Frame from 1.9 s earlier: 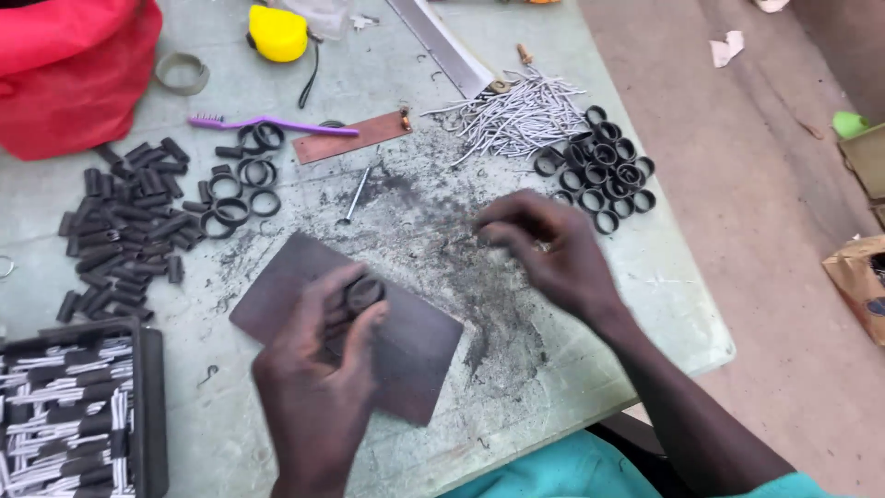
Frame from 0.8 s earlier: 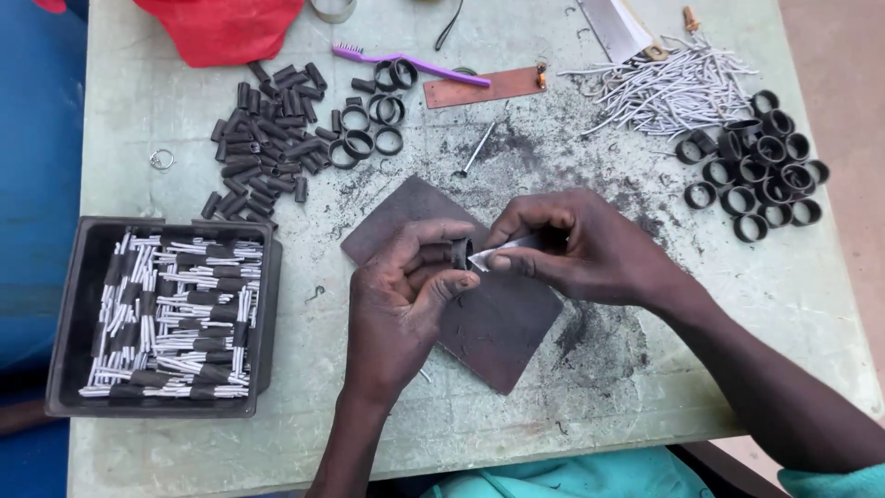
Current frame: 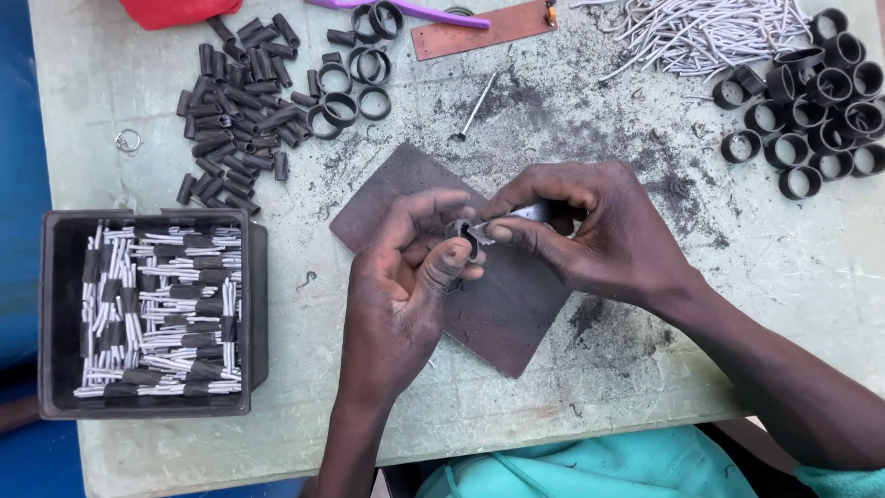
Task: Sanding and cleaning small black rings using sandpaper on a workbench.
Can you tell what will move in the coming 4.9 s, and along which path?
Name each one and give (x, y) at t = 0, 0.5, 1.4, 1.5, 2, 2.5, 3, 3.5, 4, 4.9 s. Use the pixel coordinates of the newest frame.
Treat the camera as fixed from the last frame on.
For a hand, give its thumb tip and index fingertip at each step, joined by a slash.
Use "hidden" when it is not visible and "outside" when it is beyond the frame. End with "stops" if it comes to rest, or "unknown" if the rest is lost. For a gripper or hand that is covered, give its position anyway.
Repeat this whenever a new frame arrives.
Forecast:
small black ring: (465, 242) (468, 230) (470, 244) (473, 241) (466, 227) (476, 263) (460, 237) (471, 239) (467, 246) (479, 247)
small metal blade: (512, 219) (521, 223) (512, 226) (511, 226) (506, 228) (482, 217) (508, 232) (516, 231) stops
left hand: (466, 240)/(467, 199) (477, 238)/(476, 202) (451, 231)/(486, 231) (457, 237)/(489, 233) (478, 242)/(464, 192) (454, 248)/(495, 278) (488, 257)/(465, 206) (493, 256)/(474, 214) (452, 238)/(479, 230) (464, 239)/(490, 232)
right hand: (494, 227)/(484, 219) (493, 233)/(492, 231) (502, 207)/(497, 221) (499, 216)/(500, 225) (492, 235)/(487, 234) (504, 224)/(499, 217) (499, 250)/(488, 234) (501, 247)/(491, 239) (499, 211)/(512, 224) (501, 237)/(502, 232)

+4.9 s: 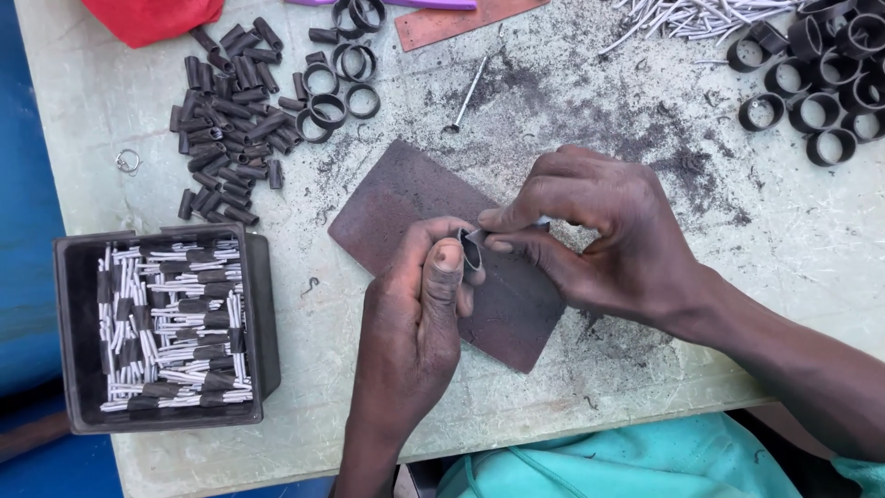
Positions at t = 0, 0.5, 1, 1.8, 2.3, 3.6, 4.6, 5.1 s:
small black ring: (469, 252) (456, 250) (465, 245) (465, 240) (460, 245) (467, 247) (514, 249) (873, 196)
small metal blade: (512, 228) (501, 236) (520, 227) (522, 227) (510, 234) hidden hidden (555, 202)
left hand: (449, 246)/(481, 234) (425, 238)/(457, 222) (445, 235)/(469, 205) (482, 258)/(474, 203) (466, 250)/(466, 219) (489, 267)/(482, 224) (503, 266)/(479, 218) (495, 291)/(430, 227)
right hand: (494, 238)/(494, 234) (487, 253)/(486, 241) (490, 245)/(489, 236) (496, 248)/(494, 231) (493, 250)/(497, 236) (502, 232)/(514, 241) (532, 276)/(516, 234) (849, 214)/(843, 180)

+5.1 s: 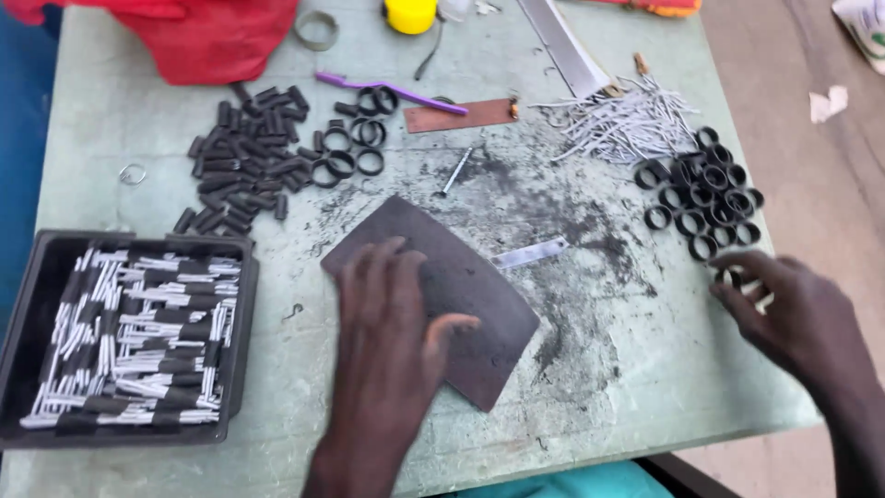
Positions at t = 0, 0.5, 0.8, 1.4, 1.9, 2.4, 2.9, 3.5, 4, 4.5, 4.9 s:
small black ring: (369, 162) (369, 162) (440, 184) hidden hidden hidden hidden hidden hidden hidden hidden
left hand: (472, 320)/(424, 260) (490, 331)/(422, 264) (490, 338)/(426, 265) (484, 335)/(400, 244) (475, 332)/(403, 254) (478, 341)/(402, 252) (478, 341)/(400, 265) stops
right hand: (718, 292)/(712, 268) (425, 198)/(425, 181) (398, 192)/(408, 188) (417, 246)/(405, 243) (406, 235)/(408, 243) (453, 267)/(415, 242) (497, 300)/(445, 274) (511, 334)/(483, 318) (526, 332)/(467, 299) (467, 284)/(425, 271) (500, 321)/(467, 305)

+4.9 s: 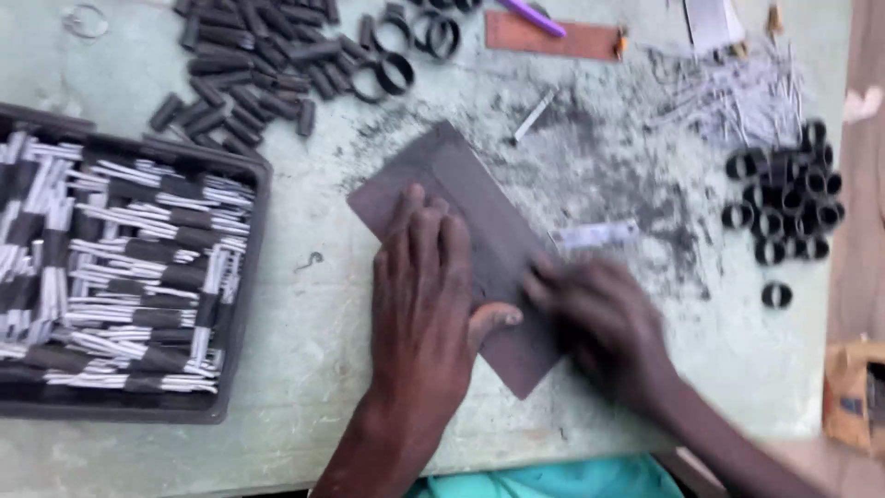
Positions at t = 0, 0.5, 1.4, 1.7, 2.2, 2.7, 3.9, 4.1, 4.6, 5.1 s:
left hand: (518, 317)/(457, 217) (510, 316)/(450, 224) (514, 318)/(452, 226) (517, 314)/(452, 214) (511, 312)/(450, 221) (517, 315)/(450, 222) (501, 310)/(440, 226) (510, 313)/(455, 226) (508, 315)/(455, 231) (500, 308)/(444, 227)
right hand: (568, 313)/(528, 284) (535, 267)/(492, 238) (582, 288)/(511, 251) (592, 314)/(536, 292) (550, 231)/(516, 241) (589, 368)/(555, 329) (463, 205)/(434, 182) (570, 327)/(533, 298) (550, 296)/(514, 267) (514, 242)/(468, 206)

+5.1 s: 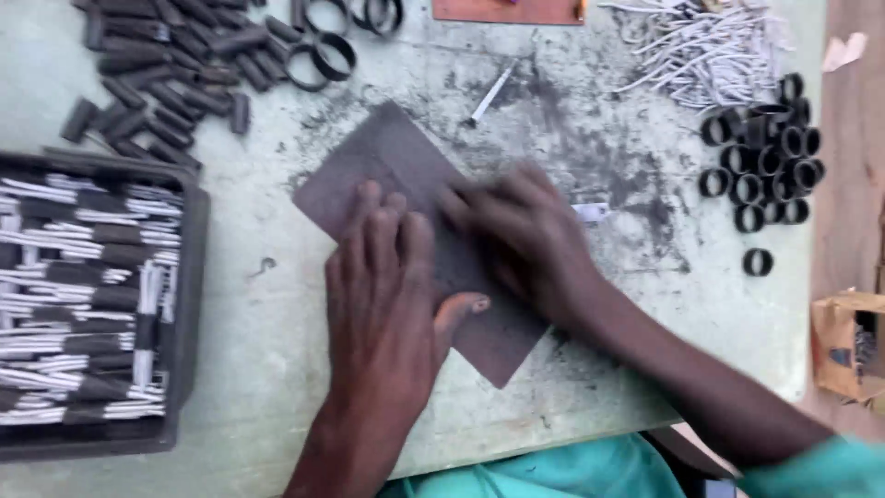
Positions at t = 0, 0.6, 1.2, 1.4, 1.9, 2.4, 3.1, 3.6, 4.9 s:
small black ring: hidden (423, 190) hidden hidden hidden hidden hidden (437, 199) (433, 168)
right hand: (493, 231)/(441, 197) (413, 204)/(443, 191) (557, 324)/(523, 307) (562, 314)/(517, 306) (519, 286)/(512, 253) (511, 272)/(505, 235) (468, 209)/(492, 220) (468, 215)/(429, 149) (403, 188)/(420, 140)

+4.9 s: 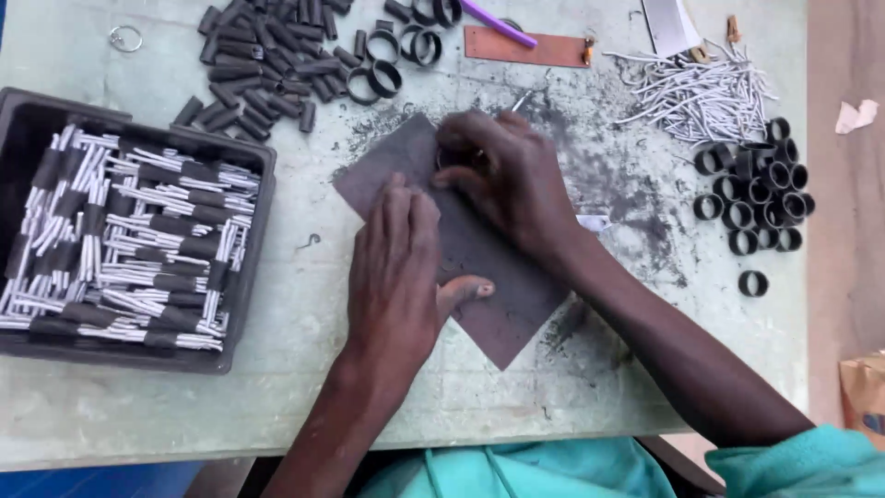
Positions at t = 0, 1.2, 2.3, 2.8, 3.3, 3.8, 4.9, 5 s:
small black ring: (451, 160) (525, 255) (500, 197) (540, 204) (557, 219) (561, 212) (540, 214) (543, 218)
small metal blade: (592, 221) (592, 221) (560, 196) (582, 207) (590, 213) (578, 222) stops
left hand: (491, 287)/(431, 215) (495, 296)/(432, 210) (513, 225)/(507, 191) (535, 211)/(541, 170) (553, 223)/(553, 199) (565, 228)/(559, 194) (544, 231)/(542, 190) (543, 226)/(538, 195)
right hand: (425, 177)/(442, 138) (553, 271)/(522, 276) (565, 219)/(568, 221) (572, 215)/(563, 203) (548, 223)/(552, 220) (549, 230)/(539, 221) stops

